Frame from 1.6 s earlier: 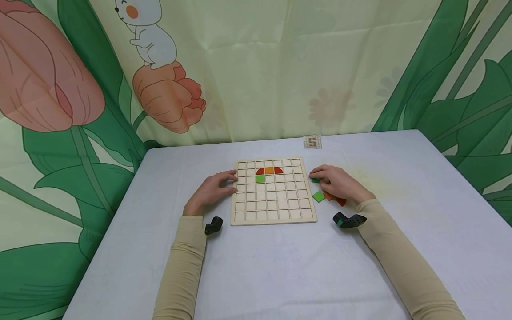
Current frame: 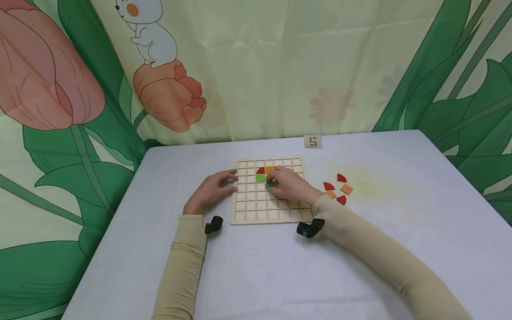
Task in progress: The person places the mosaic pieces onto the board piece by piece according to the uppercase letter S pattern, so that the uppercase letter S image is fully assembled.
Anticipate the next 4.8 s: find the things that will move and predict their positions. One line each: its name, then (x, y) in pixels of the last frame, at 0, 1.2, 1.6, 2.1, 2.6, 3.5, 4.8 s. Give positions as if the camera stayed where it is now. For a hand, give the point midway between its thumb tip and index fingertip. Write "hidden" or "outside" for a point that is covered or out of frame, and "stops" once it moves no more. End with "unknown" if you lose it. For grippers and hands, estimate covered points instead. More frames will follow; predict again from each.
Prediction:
teal quarter-circle tile: (270, 185) (261, 184) stops
right hand: (272, 187) (261, 187) (260, 186) (261, 186) stops

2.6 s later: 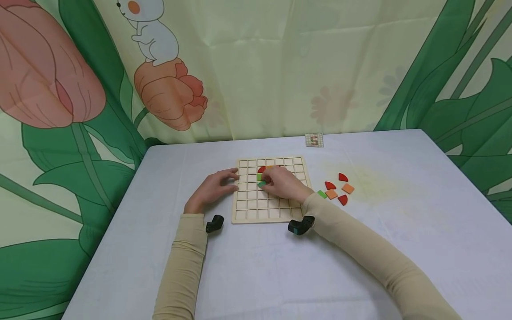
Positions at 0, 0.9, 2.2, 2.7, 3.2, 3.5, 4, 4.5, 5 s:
right hand: (264, 186) (264, 186) (265, 186) (264, 186) (264, 185) (265, 186) (276, 176) (334, 165) (347, 172)

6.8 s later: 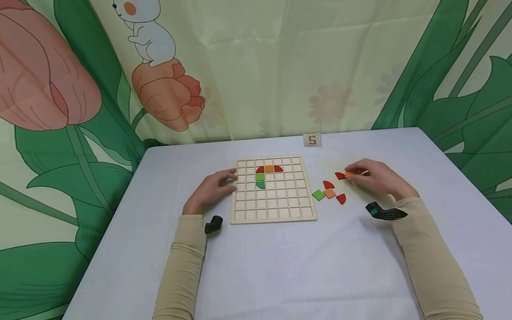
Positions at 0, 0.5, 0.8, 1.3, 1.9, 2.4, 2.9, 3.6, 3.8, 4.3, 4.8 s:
orange square tile: (350, 175) (325, 172) (308, 177) (289, 175) (272, 184) stops
right hand: (350, 175) (326, 173) (308, 177) (289, 177) (273, 184) (273, 185) (272, 185) (284, 177) (303, 173) (342, 169) (347, 175)

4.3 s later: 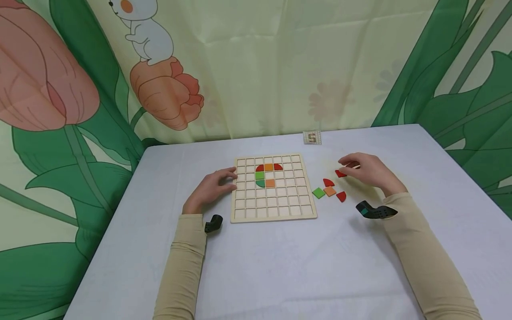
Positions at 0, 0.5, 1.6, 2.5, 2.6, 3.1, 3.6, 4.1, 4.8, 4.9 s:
red quarter-circle tile: (340, 173) (340, 173) (340, 172) (324, 170) (318, 171) (285, 180) (280, 182) stops
right hand: (342, 167) (347, 173) (341, 175) (325, 172) (319, 173) (287, 183) (282, 183) (281, 184) (287, 179) (295, 176)

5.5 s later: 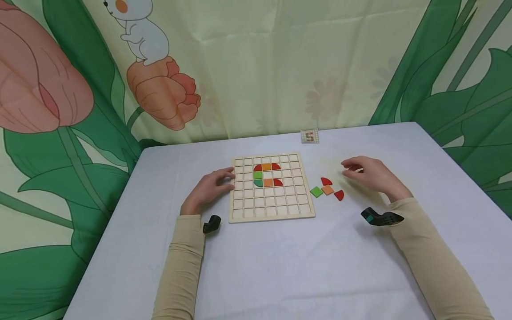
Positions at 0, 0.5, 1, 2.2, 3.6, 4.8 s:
green square tile: (316, 191) (316, 191) (317, 190) (329, 175) (280, 190) (280, 191)
right hand: (345, 169) (327, 182) (319, 193) (332, 176) (282, 192) (283, 193)

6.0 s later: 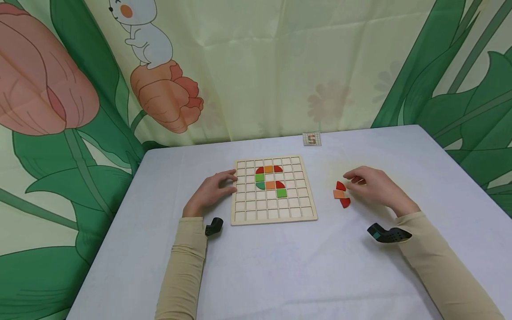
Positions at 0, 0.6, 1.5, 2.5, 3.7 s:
right hand: (350, 183) (345, 191) (351, 192) (347, 184) (341, 189)

